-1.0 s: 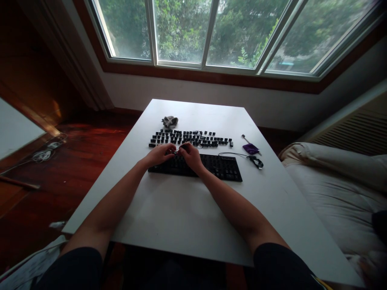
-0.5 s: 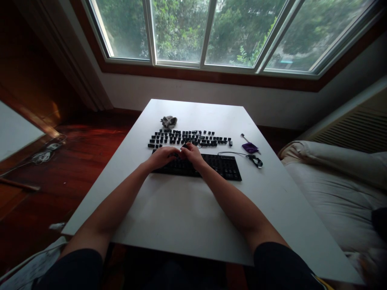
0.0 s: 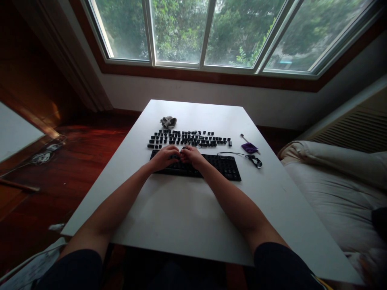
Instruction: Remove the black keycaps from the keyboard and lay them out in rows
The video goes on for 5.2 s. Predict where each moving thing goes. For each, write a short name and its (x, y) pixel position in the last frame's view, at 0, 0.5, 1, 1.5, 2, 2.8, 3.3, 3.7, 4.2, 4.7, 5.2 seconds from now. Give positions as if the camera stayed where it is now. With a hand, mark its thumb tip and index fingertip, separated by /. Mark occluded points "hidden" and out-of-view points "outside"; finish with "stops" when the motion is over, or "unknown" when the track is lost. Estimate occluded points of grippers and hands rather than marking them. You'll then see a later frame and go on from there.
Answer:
keycap puller: (183, 150) (185, 149) (185, 147) (174, 154) (172, 157) (183, 148) (183, 146) (185, 147) (187, 149) (188, 146) (182, 150)
black keycap: (179, 155) (166, 145) (164, 146) hidden hidden hidden hidden hidden hidden hidden hidden
black keycap: hidden hidden hidden hidden hidden (178, 152) (178, 151) (182, 153) (176, 147) (170, 145) (169, 147)
left hand: (178, 160)/(181, 158) (166, 146)/(169, 143) (165, 148)/(166, 145) (167, 147)/(167, 146) (170, 150)/(171, 150) (176, 156)/(179, 151) (178, 154)/(178, 149) (178, 157)/(181, 154) (176, 149)/(177, 146) (170, 147)/(170, 145) (171, 146)/(170, 144)
right hand: (181, 151)/(182, 151) (183, 148)/(185, 148) (181, 148)/(184, 149) (173, 157)/(173, 157) (174, 163)/(172, 161) (182, 148)/(186, 147) (183, 148)/(186, 147) (184, 146)/(188, 146) (185, 149)/(187, 149) (186, 147)/(189, 147) (181, 153)/(182, 152)

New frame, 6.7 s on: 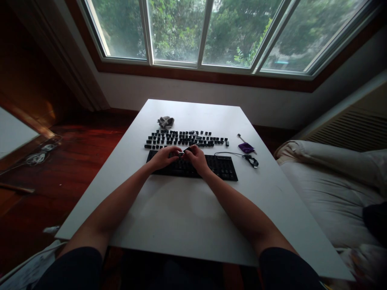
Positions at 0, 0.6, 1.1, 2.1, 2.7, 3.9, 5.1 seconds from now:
keycap puller: (186, 150) (187, 151) (188, 152) (186, 153) (178, 159) (192, 150) (194, 149)
black keycap: (181, 154) (183, 156) (183, 154) (171, 146) hidden (171, 147) hidden
black keycap: hidden hidden hidden hidden hidden (188, 155) (175, 147)
left hand: (178, 158)/(182, 152) (181, 161)/(184, 160) (182, 157)/(184, 154) (172, 147)/(172, 145) (177, 151)/(178, 152) (185, 161)/(188, 159) (176, 148)/(176, 145)
right hand: (186, 151)/(189, 151) (187, 152)/(190, 152) (187, 153)/(190, 152) (185, 156)/(187, 155) (179, 164)/(178, 162) (190, 150)/(194, 150) (191, 152)/(194, 151)

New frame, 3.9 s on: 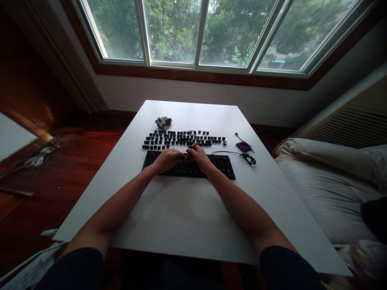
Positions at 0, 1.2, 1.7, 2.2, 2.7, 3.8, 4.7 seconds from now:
keycap puller: (189, 149) (190, 149) (182, 155) (180, 159) (188, 149) (193, 148) (195, 148)
black keycap: (184, 155) (172, 147) hidden hidden hidden hidden hidden
black keycap: hidden hidden hidden hidden (183, 154) (181, 153) (179, 146)
left hand: (181, 161)/(185, 158) (173, 147)/(173, 145) (174, 150)/(174, 150) (175, 153)/(176, 154) (180, 156)/(182, 153) (180, 155)/(183, 153) (180, 147)/(180, 145)
right hand: (187, 149)/(191, 150) (188, 152)/(190, 151) (183, 159)/(183, 157) (183, 166)/(181, 163) (188, 151)/(191, 150) (193, 150)/(195, 148) (193, 149)/(196, 148)

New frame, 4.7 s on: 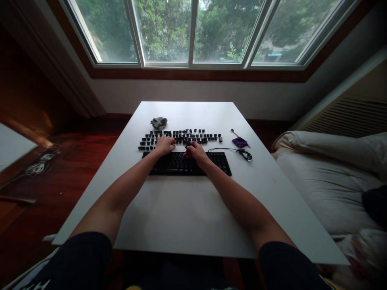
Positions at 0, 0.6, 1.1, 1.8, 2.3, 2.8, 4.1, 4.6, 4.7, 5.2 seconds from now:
keycap puller: (188, 147) (184, 148) (178, 153) (181, 151) (185, 148) (187, 147) (183, 152) (180, 157) (181, 156) (188, 147)
left hand: (174, 147)/(175, 145) (173, 148)/(174, 147) (172, 150)/(173, 151) (175, 154)/(176, 155) (177, 157)/(180, 150) (180, 158)/(184, 156) (176, 150)/(177, 150) (177, 154)/(178, 154) (177, 154)/(178, 154) (182, 155)/(184, 151)
right hand: (186, 147)/(189, 146) (184, 149)/(186, 148) (179, 157)/(179, 156) (182, 153)/(184, 151) (184, 147)/(188, 146) (185, 150)/(187, 149) (184, 157)/(183, 156) (185, 164)/(181, 162) (185, 163)/(182, 161) (187, 150)/(190, 147)

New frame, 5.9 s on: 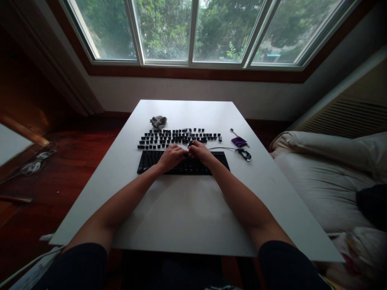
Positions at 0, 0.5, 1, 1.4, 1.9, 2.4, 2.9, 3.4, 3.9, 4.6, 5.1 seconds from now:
keycap puller: (190, 145) (192, 145) (193, 144) (189, 150) (184, 156) (192, 152) (197, 148) (199, 148) (200, 149) (198, 151) (202, 149)
black keycap: (187, 152) (179, 145) (179, 145) hidden hidden hidden (180, 146) stops
black keycap: hidden hidden hidden hidden hidden (188, 158) (192, 153) (196, 154) (186, 144) stops
left hand: (185, 158)/(189, 155) (180, 146)/(181, 144) (180, 147)/(181, 145) (181, 146)/(182, 146) (183, 154)/(184, 153) (184, 154)/(185, 154) (190, 158)/(194, 152) (194, 159)/(196, 156) (187, 146)/(187, 145) (187, 152)/(188, 152) (192, 168)/(192, 167)
right hand: (189, 149)/(191, 146) (190, 148)/(192, 147) (190, 147)/(193, 146) (189, 155)/(190, 153) (188, 162)/(185, 160) (192, 154)/(195, 153) (195, 149)/(199, 149) (198, 151)/(200, 149) (199, 152)/(201, 150) (198, 156)/(199, 154) (203, 151)/(199, 140)

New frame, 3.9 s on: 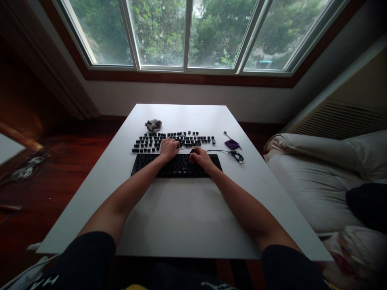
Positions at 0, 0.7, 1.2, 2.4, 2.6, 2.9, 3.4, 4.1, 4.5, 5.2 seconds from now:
keycap puller: (192, 152) (189, 153) (193, 152) (188, 159) (188, 159) (185, 163) (188, 164) (191, 163) (192, 162) (198, 159)
black keycap: hidden hidden hidden hidden hidden hidden hidden (185, 167) (185, 166) (178, 152)
left hand: (179, 149)/(180, 148) (179, 155)/(180, 155) (184, 171)/(184, 169) (184, 170)/(183, 168) (184, 170)/(183, 168) (184, 170)/(183, 168) (184, 170)/(182, 168) (184, 169)/(184, 168) (184, 167)/(184, 165) (179, 156)/(179, 154)
right hand: (191, 155)/(192, 152) (189, 159)/(190, 157) (193, 154)/(191, 143) (188, 157)/(188, 160) (187, 159)/(188, 162) (188, 166)/(186, 168) (189, 165)/(187, 166) (196, 161)/(192, 164) (196, 160)/(192, 162) (201, 158)/(198, 158)

